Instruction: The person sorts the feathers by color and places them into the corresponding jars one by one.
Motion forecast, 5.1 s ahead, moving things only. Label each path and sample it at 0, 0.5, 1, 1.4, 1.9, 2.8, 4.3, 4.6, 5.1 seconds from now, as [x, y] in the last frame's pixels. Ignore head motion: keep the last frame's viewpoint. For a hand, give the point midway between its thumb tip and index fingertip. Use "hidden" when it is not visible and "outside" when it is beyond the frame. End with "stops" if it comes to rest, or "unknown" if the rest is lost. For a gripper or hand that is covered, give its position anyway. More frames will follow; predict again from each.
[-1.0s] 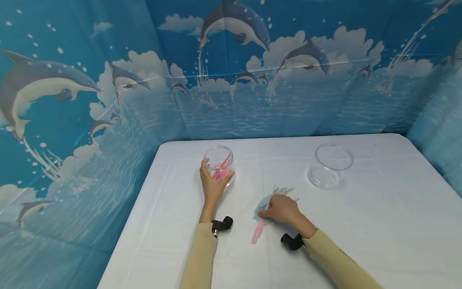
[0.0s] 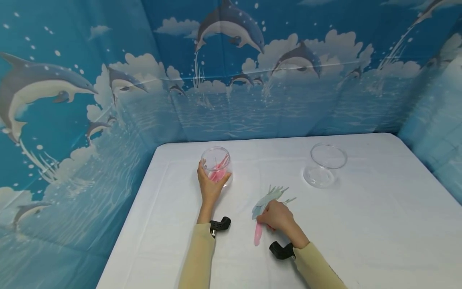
pink feather: [258, 232] [258, 232] [257, 226] [240, 166] [216, 161] hidden hidden hidden hidden
left hand: [223, 166] [223, 166] [223, 166] [223, 166] [222, 166] [223, 167] [221, 166] [221, 165] [292, 189]
right hand: [270, 222] [265, 219] [260, 211] [251, 154] [225, 147] [351, 150] [330, 166] [331, 167] unknown

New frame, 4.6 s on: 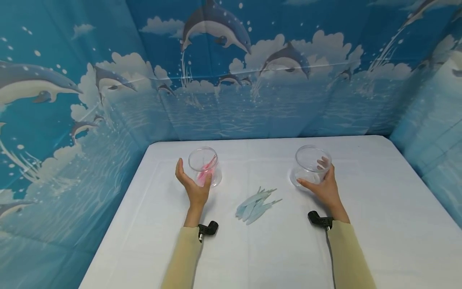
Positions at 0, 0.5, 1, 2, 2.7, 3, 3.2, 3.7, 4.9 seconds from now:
light blue feather: hidden hidden [263, 198] [305, 150] [308, 174] [308, 174] [308, 174] [308, 174] hidden
light blue feather: hidden hidden hidden hidden hidden hidden hidden [251, 203] [308, 152]
left hand: [207, 165] [279, 191] [281, 193] [318, 135] [279, 161] [258, 180] [262, 191] [269, 195] [324, 136]

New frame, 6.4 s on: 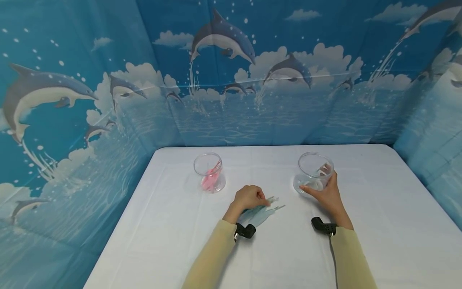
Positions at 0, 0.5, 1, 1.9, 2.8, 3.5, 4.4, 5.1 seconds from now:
light blue feather: hidden [252, 205] [256, 198] [311, 167] hidden hidden hidden hidden
light blue feather: hidden hidden hidden hidden hidden [259, 205] [308, 160] hidden
left hand: [273, 203] [272, 197] [277, 188] [328, 153] [279, 202] [280, 195] [325, 144] [281, 193]

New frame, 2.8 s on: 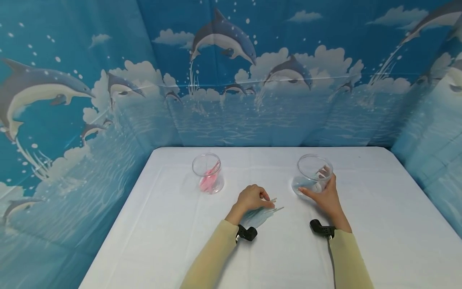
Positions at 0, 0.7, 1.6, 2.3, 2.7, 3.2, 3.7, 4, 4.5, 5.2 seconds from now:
light blue feather: hidden [258, 206] [308, 162] hidden hidden hidden hidden hidden hidden hidden
light blue feather: hidden hidden hidden hidden hidden [257, 212] [262, 197] [276, 187] [260, 208] [300, 161]
left hand: [278, 204] [279, 197] [325, 146] [280, 194] [277, 204] [278, 204] [284, 183] [296, 169] [278, 197] [307, 141]

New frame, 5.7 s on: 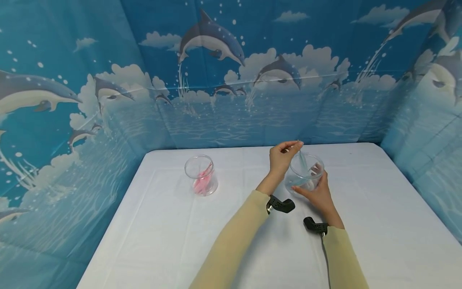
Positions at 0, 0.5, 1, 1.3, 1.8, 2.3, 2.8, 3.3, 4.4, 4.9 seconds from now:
light blue feather: hidden hidden [247, 209] [248, 210] [248, 209] [271, 173] [301, 159] hidden hidden hidden
light blue feather: hidden hidden [258, 207] [258, 207] [258, 207] [258, 207] [258, 207] [258, 207] [258, 208] [265, 183]
left hand: [307, 143] [276, 169] [259, 196] [263, 198] [265, 198] [287, 161] [309, 144] [285, 167] [277, 199] [283, 170]

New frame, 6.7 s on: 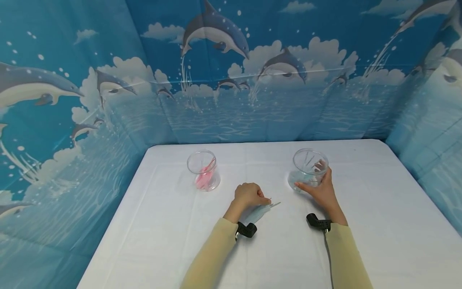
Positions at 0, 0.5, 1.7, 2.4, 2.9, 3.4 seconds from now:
light blue feather: [253, 212] [255, 211] [296, 150] hidden hidden hidden
left hand: [273, 201] [274, 204] [304, 137] [301, 164] [280, 210] [282, 205]

